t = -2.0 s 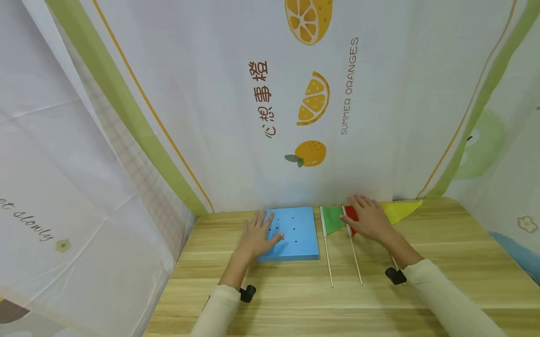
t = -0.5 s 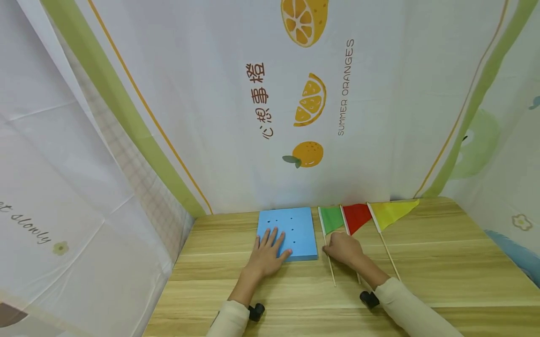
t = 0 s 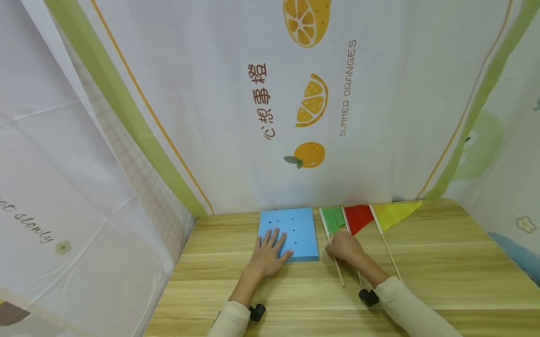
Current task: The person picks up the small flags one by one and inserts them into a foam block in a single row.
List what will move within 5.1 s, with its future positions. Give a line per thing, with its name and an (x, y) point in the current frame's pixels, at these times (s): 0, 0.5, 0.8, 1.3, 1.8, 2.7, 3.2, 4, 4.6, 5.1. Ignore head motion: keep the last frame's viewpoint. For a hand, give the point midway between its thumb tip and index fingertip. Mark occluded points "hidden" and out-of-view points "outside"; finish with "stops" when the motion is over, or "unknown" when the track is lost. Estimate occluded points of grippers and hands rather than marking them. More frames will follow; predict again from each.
small green pennant flag: (330, 223) (332, 223) (332, 220) (330, 213) (327, 203) (326, 183) (326, 173) (323, 178) (317, 173) (312, 170)
right hand: (331, 252) (330, 252) (329, 249) (328, 242) (326, 238) (322, 224) (318, 216) (313, 207) (306, 200) (300, 196)

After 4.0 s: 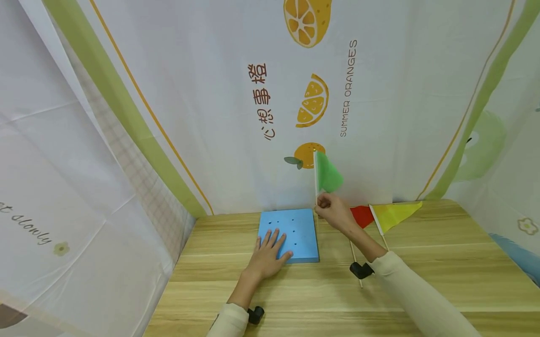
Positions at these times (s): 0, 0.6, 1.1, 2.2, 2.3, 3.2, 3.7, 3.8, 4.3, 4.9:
small green pennant flag: (323, 179) (318, 174) (313, 171) (300, 167) (299, 168) (297, 173) (296, 178) (296, 178) (297, 178) (293, 186)
right hand: (313, 208) (306, 201) (300, 197) (289, 191) (288, 192) (286, 196) (285, 200) (285, 201) (286, 201) (291, 200)

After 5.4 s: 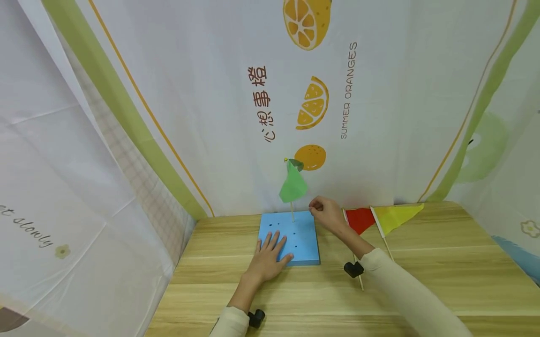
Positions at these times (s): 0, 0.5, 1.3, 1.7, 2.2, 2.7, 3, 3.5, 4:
right hand: (306, 208) (330, 213) (350, 233) (350, 244) (350, 250) (354, 251) (354, 252) (354, 251) (349, 245)

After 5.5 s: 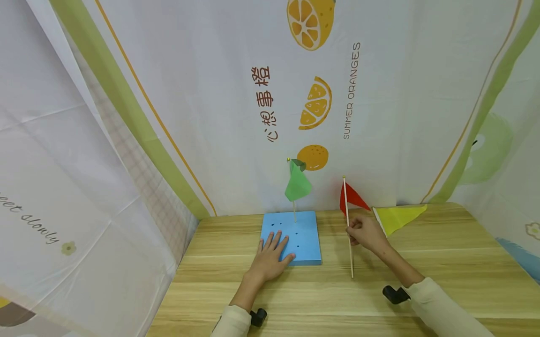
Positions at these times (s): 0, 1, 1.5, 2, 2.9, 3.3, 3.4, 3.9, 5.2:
small red pennant flag: (350, 199) (348, 178) (345, 173) (341, 171) (331, 169) (326, 168) (324, 167) (315, 167) (302, 169)
right hand: (345, 230) (340, 221) (336, 216) (331, 212) (321, 207) (317, 205) (315, 205) (307, 203) (293, 203)

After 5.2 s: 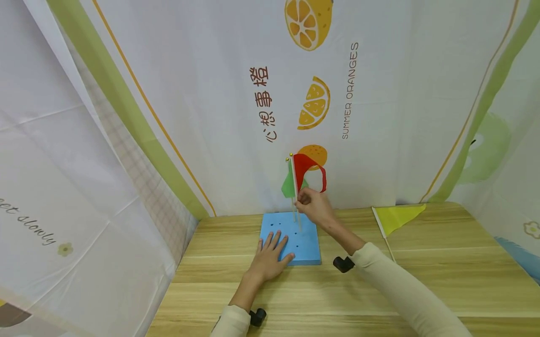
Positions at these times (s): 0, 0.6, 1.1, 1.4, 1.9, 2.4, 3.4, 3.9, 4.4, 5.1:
small red pennant flag: (300, 169) (297, 175) (296, 178) (296, 182) (296, 185) (297, 186) (300, 191) stops
right hand: (292, 203) (288, 205) (288, 207) (288, 210) (288, 212) (289, 212) (308, 217) (323, 216) (338, 217) (355, 220)

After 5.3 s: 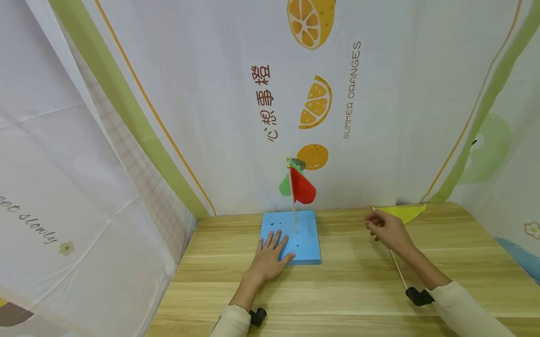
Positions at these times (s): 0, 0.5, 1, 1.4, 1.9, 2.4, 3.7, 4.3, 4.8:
small yellow pennant flag: (400, 213) (400, 213) (400, 213) (400, 213) (389, 221) (389, 221) (394, 220) (393, 214) (391, 209)
right hand: (362, 223) (374, 229) (382, 235) (385, 242) (385, 248) (390, 250) (388, 247) (385, 238) (381, 230)

